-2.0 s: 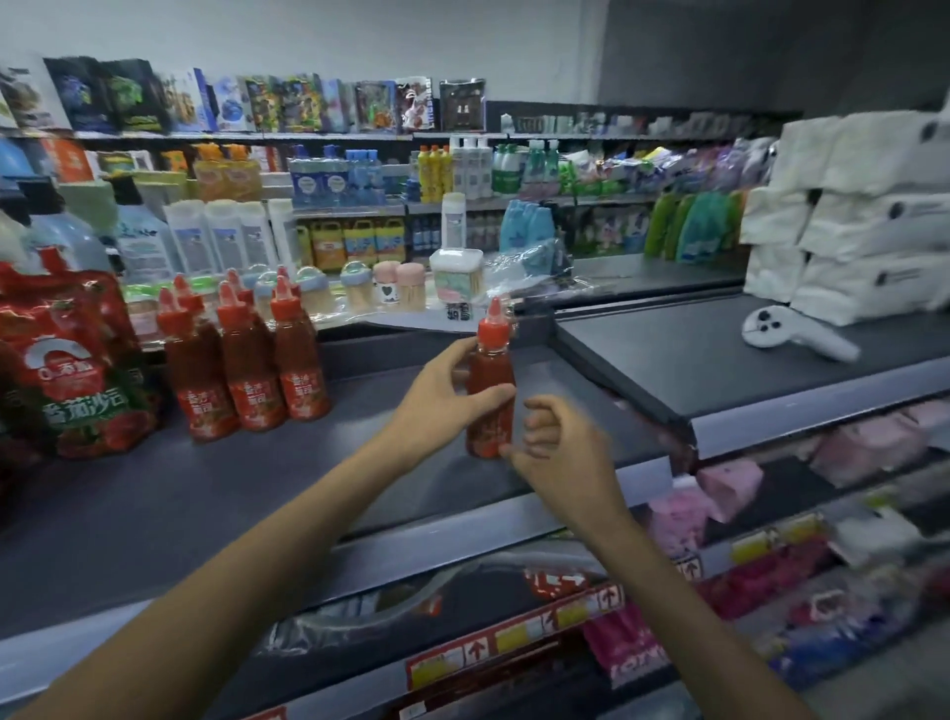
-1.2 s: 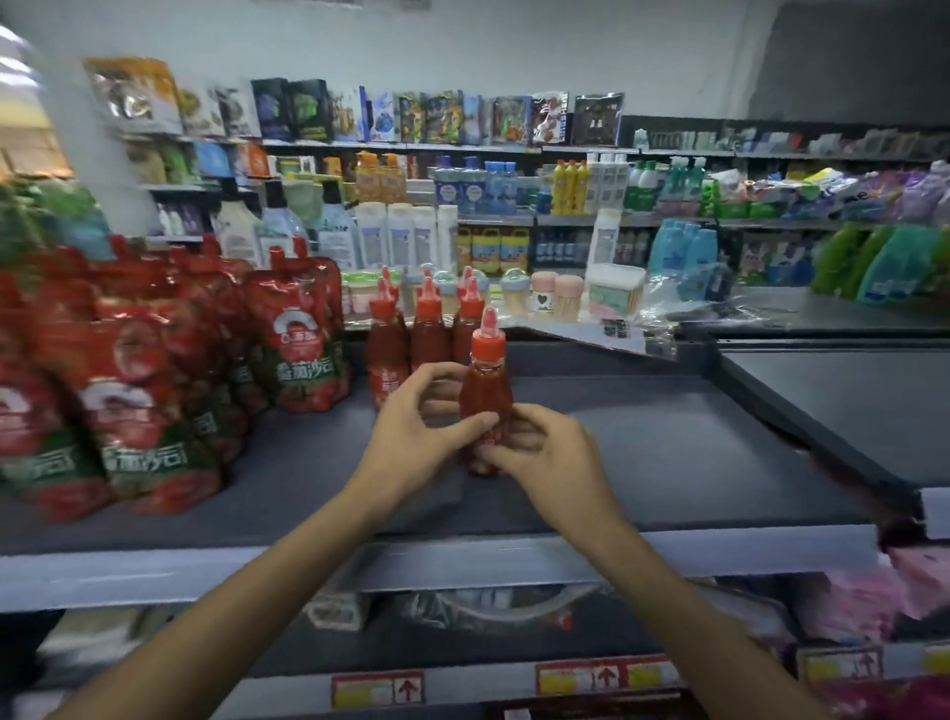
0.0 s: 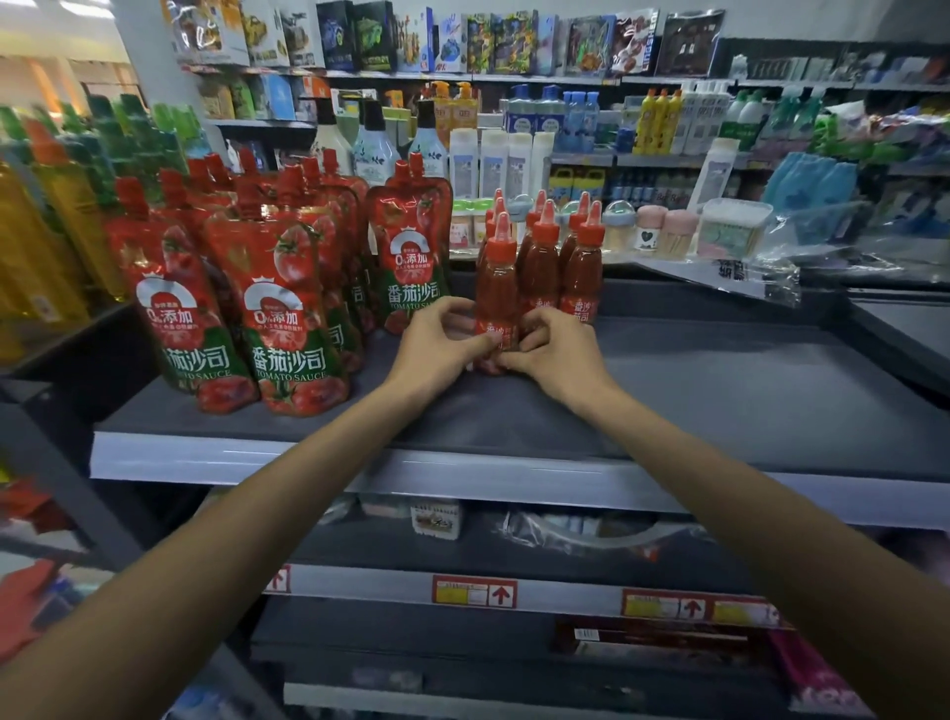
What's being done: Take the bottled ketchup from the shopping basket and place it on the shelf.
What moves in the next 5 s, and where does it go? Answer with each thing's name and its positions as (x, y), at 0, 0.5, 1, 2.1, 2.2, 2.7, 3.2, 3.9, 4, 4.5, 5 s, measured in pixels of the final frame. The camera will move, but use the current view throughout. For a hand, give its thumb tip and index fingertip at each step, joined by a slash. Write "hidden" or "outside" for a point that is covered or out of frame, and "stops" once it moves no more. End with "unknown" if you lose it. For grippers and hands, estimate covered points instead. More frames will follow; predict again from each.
red ketchup squeeze bottle: (496, 301) (495, 297) (496, 297) (623, 362) hidden hidden hidden hidden hidden hidden hidden
left hand: (498, 337)/(479, 313) (497, 331)/(473, 310) (493, 338)/(475, 312) (817, 617)/(814, 615) outside outside outside outside outside outside outside
right hand: (491, 362)/(516, 329) (497, 350)/(507, 324) (490, 356)/(507, 330) outside outside outside outside outside outside outside outside

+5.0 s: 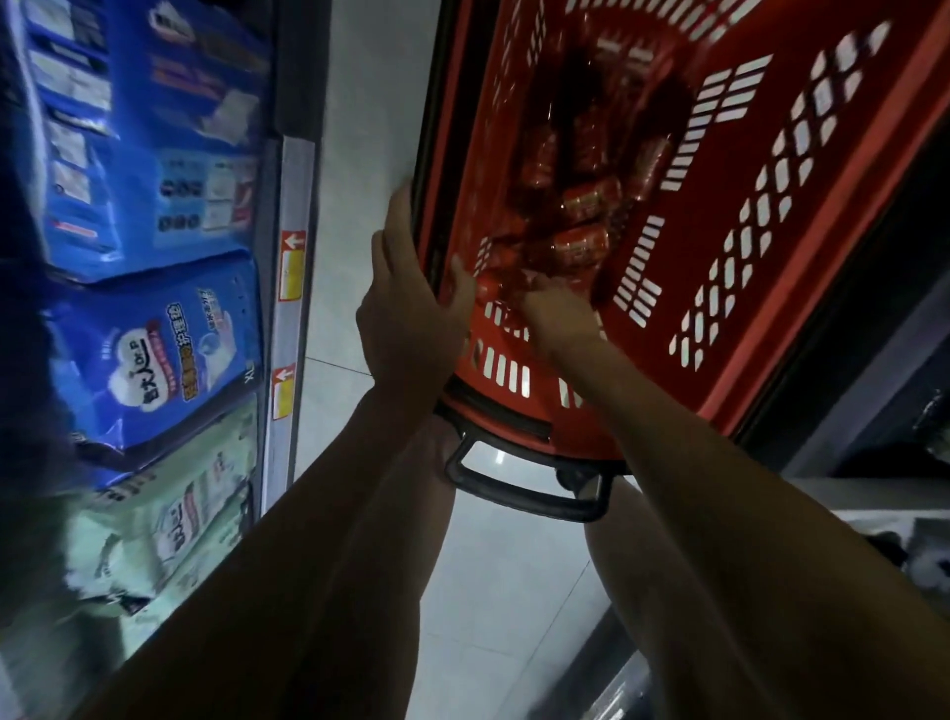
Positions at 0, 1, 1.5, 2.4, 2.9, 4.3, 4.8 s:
red ketchup squeeze bottle: hidden (542, 240) (413, 228) hidden hidden hidden hidden
left hand: (459, 252)/(396, 192) (569, 292)/(520, 194) (464, 277)/(417, 234) unknown
right hand: (518, 329)/(504, 296) (688, 154)/(649, 121) (508, 298)/(498, 264) unknown

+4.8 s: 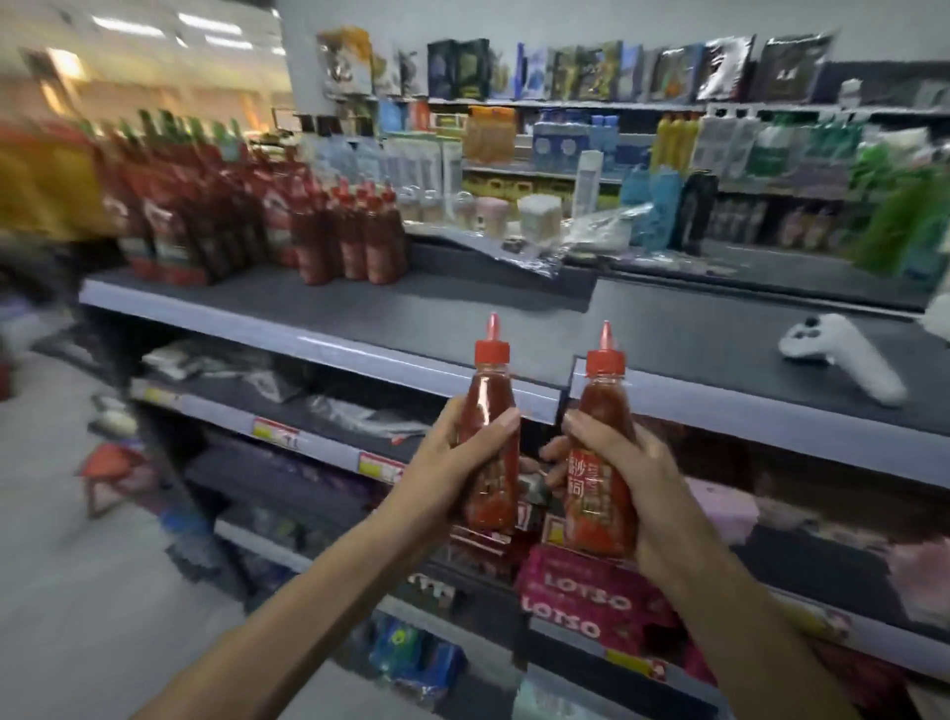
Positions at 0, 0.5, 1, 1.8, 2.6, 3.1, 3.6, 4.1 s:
red ketchup squeeze bottle: (488, 445) (316, 306) (308, 250) (291, 249) (309, 248) (332, 250) (332, 242) (333, 242)
red ketchup squeeze bottle: (600, 460) (385, 316) (393, 268) stops
left hand: (524, 421)/(512, 412) (300, 266)/(332, 288) (302, 227)/(322, 230) (277, 229)/(304, 233) (268, 229)/(266, 218) (296, 264)/(297, 249) (300, 267)/(294, 255) (302, 268)/(295, 257)
right hand: (568, 429)/(561, 430) (360, 295)/(371, 296) (371, 250)/(390, 256) (355, 279)/(364, 258) (281, 271)/(309, 251) (307, 271)/(334, 254) (312, 279)/(332, 265) (311, 277)/(333, 263)

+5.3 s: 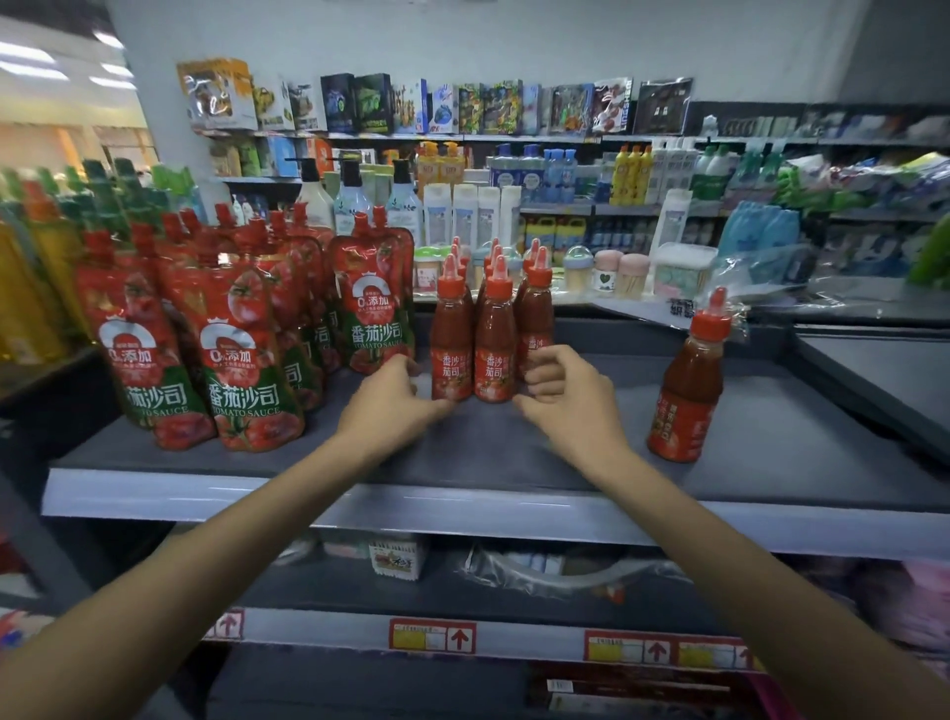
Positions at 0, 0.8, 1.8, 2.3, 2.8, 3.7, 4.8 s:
red ketchup squeeze bottle: (689, 389) (689, 382) (643, 365) (573, 349) (543, 349) (539, 342) (538, 341)
left hand: (464, 399)/(423, 377) (709, 462)/(687, 405) (643, 447)/(622, 409) (541, 405)/(519, 368) (480, 384)/(435, 354) (473, 391)/(444, 365) (470, 390)/(438, 368)
right hand: (511, 401)/(527, 365) (702, 417)/(701, 372) (621, 356)/(620, 352) (551, 395)/(565, 333) (538, 388)/(556, 343) (520, 392)/(557, 370) (524, 394)/(551, 370)

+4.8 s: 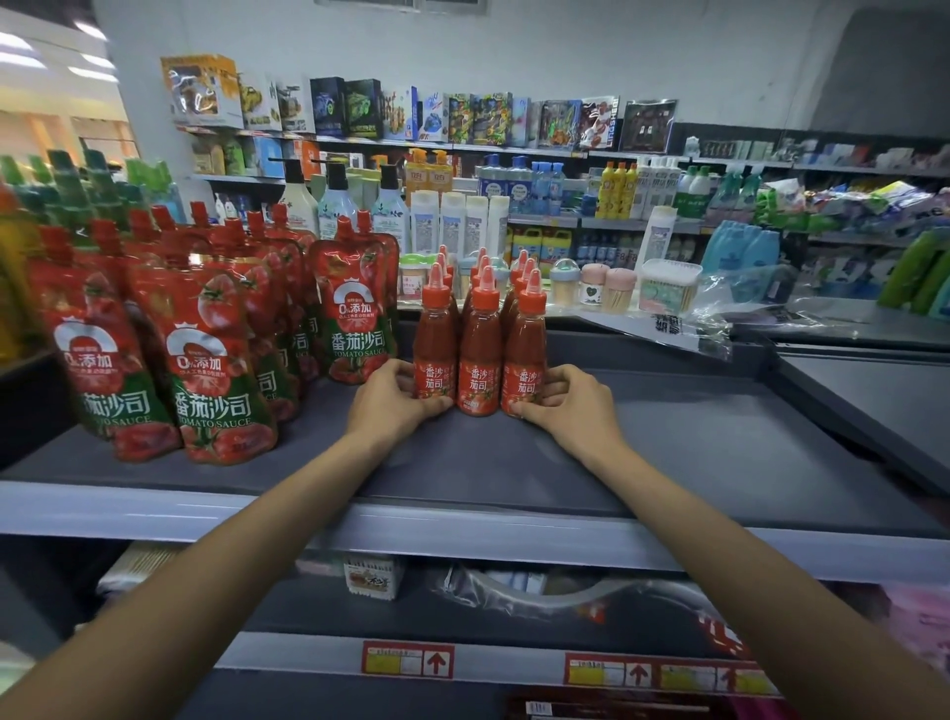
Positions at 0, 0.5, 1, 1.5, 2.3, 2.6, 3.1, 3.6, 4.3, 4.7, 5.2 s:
left hand: (453, 402)/(421, 379) (465, 413)/(465, 402) outside outside outside outside outside outside outside outside outside
right hand: (508, 409)/(536, 384) (590, 443)/(598, 403) outside outside unknown

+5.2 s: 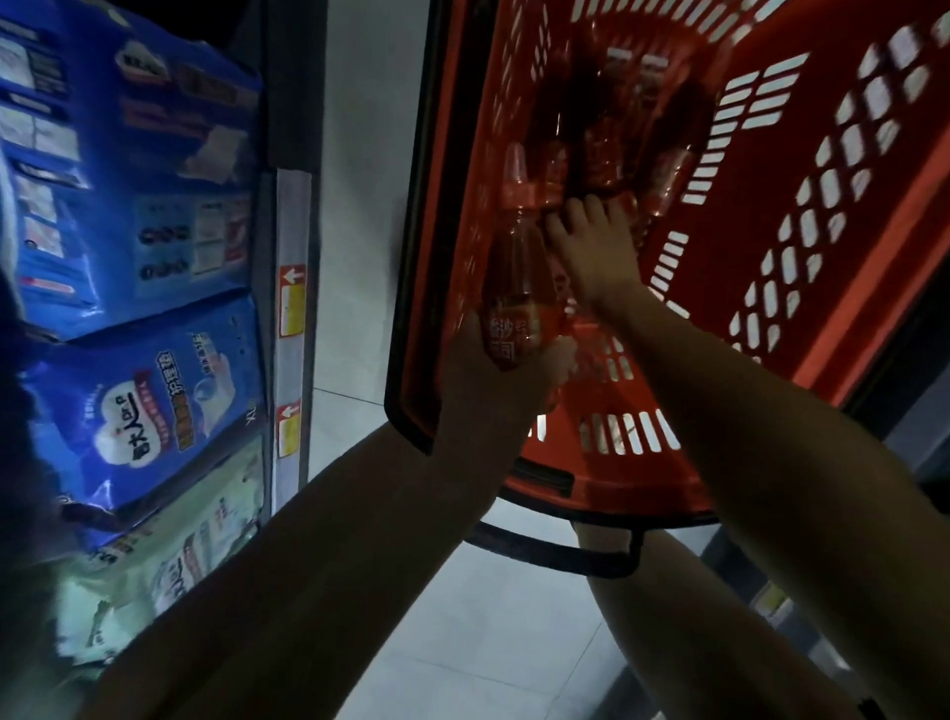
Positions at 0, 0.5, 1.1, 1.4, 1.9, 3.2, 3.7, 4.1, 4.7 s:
red ketchup squeeze bottle: (518, 282) (505, 261) hidden hidden hidden hidden hidden hidden hidden
red ketchup squeeze bottle: (597, 218) (650, 211) hidden hidden hidden hidden hidden hidden hidden
left hand: (586, 346)/(533, 311) (612, 351)/(540, 286) unknown
right hand: (563, 269)/(559, 217) (621, 255)/(661, 178) unknown

